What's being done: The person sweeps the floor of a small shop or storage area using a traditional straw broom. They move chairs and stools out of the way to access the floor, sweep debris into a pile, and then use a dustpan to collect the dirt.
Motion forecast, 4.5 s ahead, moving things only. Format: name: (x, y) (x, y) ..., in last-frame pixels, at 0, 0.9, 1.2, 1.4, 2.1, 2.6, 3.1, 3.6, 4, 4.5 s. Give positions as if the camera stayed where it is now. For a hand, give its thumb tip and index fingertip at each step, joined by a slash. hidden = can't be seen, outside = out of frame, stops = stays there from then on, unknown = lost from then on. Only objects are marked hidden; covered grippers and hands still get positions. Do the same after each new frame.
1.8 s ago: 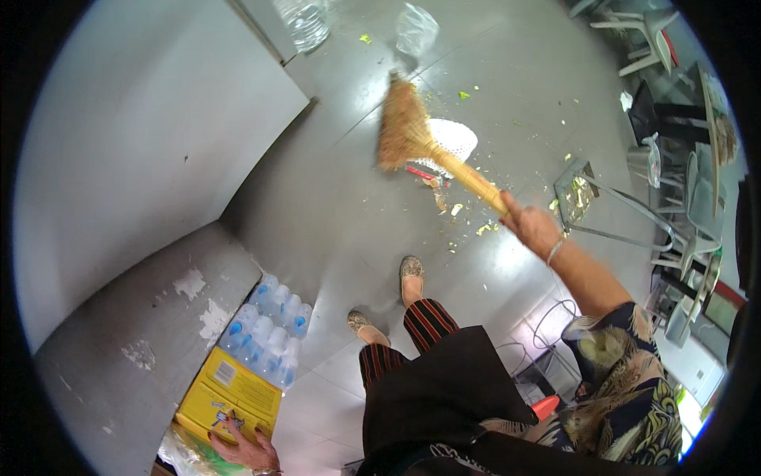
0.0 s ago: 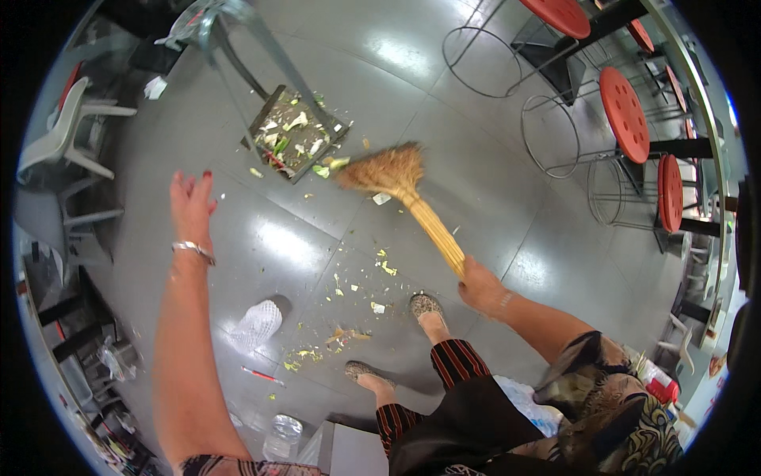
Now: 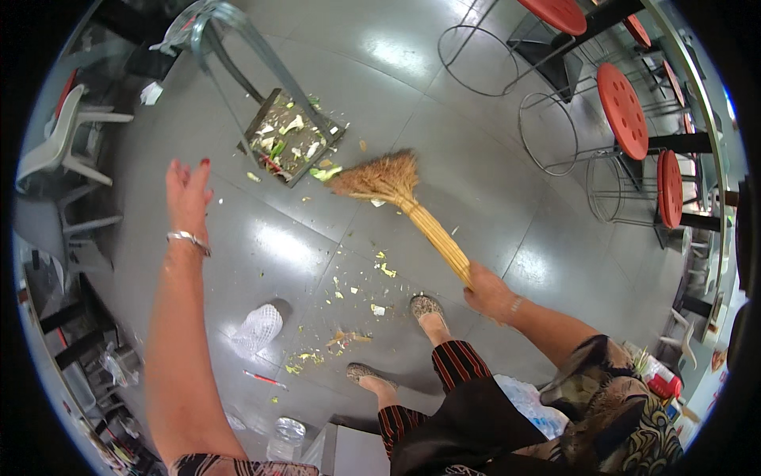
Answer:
straw broom: (410, 206) (532, 224) (457, 248) (463, 216) (442, 194) (434, 186) (376, 183) (333, 142) (333, 248) (293, 229)
long-handled metal dustpan: (289, 134) (288, 140) (291, 138) (290, 139) (289, 138) (290, 146) (269, 263) (265, 266) (265, 265) (256, 279)
left hand: (203, 161)/(178, 159) (217, 16)/(200, 31) (229, 12)/(183, 25) (221, 17)/(182, 35) (205, 13)/(196, 35) (142, 125)/(145, 138) (199, 303)/(192, 302) (194, 321)/(188, 326) (183, 308)/(180, 315) (163, 316)/(163, 327)
right hand: (464, 285)/(465, 272) (524, 312)/(543, 286) (489, 347)/(499, 313) (490, 326)/(504, 289) (464, 295)/(472, 261) (463, 276)/(471, 243) (378, 267)/(398, 234) (384, 228)/(378, 179) (404, 314)/(396, 279) (344, 286)/(341, 258)

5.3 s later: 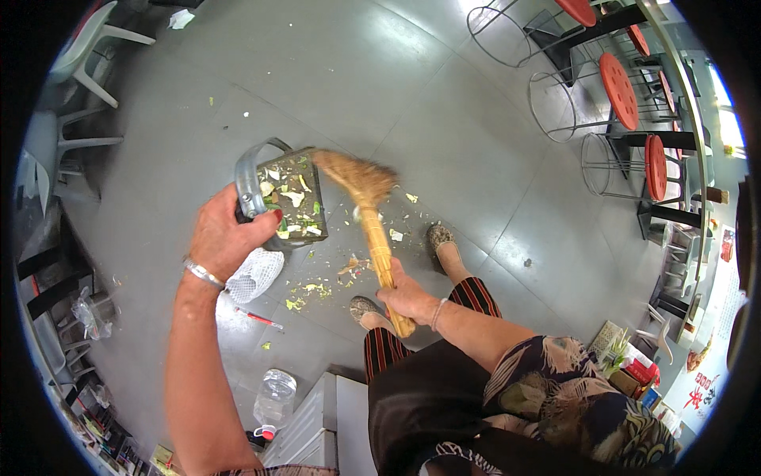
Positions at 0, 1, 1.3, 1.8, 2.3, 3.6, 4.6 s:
straw broom: (369, 214) (472, 254) (352, 236) (332, 235) (447, 278) (443, 309) (439, 298)
long-handled metal dustpan: (287, 200) (300, 215) (297, 216) (276, 216) (267, 228) (300, 215) (294, 209)
left hand: (273, 214)/(261, 206) (246, 226)/(227, 221) (251, 218)/(230, 215) (239, 208)/(219, 209) (226, 253)/(209, 243) (207, 256)/(200, 245) (172, 243)/(162, 212)
right hand: (384, 294)/(397, 259) (452, 305)/(465, 296) (361, 313)/(367, 289) (368, 307)/(368, 277) (426, 353)/(448, 325) (407, 363)/(421, 354) (454, 398)/(457, 366)

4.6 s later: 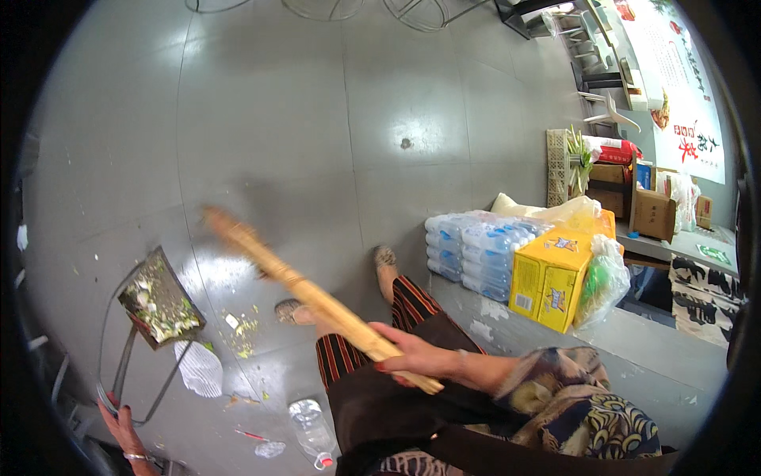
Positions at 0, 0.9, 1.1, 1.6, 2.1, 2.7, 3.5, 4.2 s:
straw broom: (291, 280) (358, 123) (411, 77) (237, 239) (212, 292) (183, 310) (220, 422) (230, 422)
long-handled metal dustpan: (159, 301) (159, 291) (159, 293) (140, 318) (113, 373) (207, 441) (194, 430) (198, 436)
white foam fruit net: (199, 368) (199, 368) (199, 368) (199, 368) (199, 368) (199, 368) (201, 428) (206, 406)
left hand: (120, 405)/(103, 391) (122, 403)/(106, 395) (122, 412)/(105, 407) (107, 417)/(110, 422) unknown
right hand: (385, 363)/(372, 323) (407, 225)/(413, 189) (397, 112)/(404, 109) (337, 290)/(320, 251) (289, 331)/(271, 291) (248, 339)/(230, 300) (311, 451)/(282, 423) (294, 449)/(288, 437)

